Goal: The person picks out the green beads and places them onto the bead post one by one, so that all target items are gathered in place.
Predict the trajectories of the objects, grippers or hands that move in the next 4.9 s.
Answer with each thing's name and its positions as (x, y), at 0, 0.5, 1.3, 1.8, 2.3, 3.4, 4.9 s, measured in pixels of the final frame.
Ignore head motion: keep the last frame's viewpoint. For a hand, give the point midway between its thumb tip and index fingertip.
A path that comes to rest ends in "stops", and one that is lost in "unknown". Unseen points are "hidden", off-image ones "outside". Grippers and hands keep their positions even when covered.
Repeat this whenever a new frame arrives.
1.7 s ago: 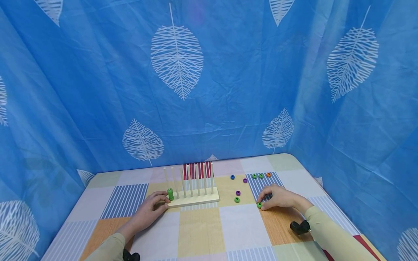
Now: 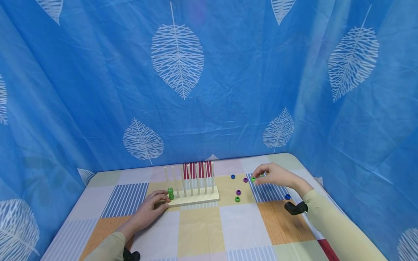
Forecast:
green bead: (253, 179) (244, 168) (223, 159) (211, 157) (197, 155) (171, 160) (164, 165)
right hand: (256, 181) (247, 168) (225, 160) (213, 158) (198, 157) (173, 161) (165, 167)

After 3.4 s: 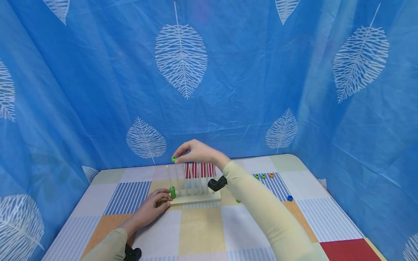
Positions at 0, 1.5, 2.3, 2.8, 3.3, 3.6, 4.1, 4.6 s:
green bead: (174, 159) (167, 165) (172, 186) stops
right hand: (175, 161) (167, 166) (167, 166) (178, 161) (210, 153) (230, 155) (245, 166) (260, 171)

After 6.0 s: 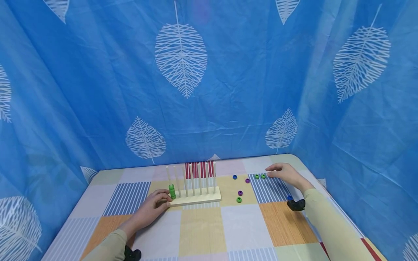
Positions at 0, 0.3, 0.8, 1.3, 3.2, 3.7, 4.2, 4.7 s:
green bead: (263, 176) (263, 176) (263, 176) (264, 176) (263, 175) (264, 176) (264, 175) (265, 167)

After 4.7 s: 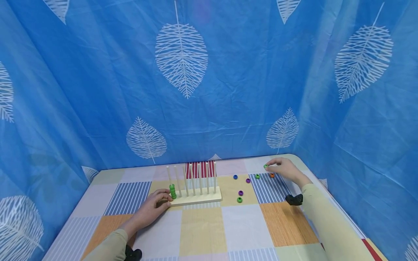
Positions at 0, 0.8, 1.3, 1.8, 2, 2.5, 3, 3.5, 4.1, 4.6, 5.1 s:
green bead: (266, 167) (253, 159) (244, 158) (233, 155) (228, 156) (214, 159) (202, 159) (194, 159) (185, 159) (180, 157) (176, 158)
right hand: (267, 168) (256, 161) (246, 160) (235, 158) (229, 158) (215, 160) (204, 162) (196, 161) (186, 161) (181, 159) (177, 160)

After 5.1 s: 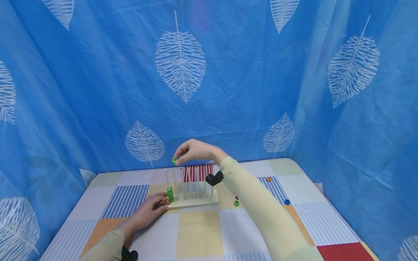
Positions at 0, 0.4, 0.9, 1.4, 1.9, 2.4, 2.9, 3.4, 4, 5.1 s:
green bead: (174, 161) (169, 164) (166, 166) (165, 168) (165, 168) (169, 186) stops
right hand: (176, 162) (169, 165) (166, 168) (165, 168) (166, 166) (167, 169) (185, 159) (216, 155) (243, 163) (259, 175)

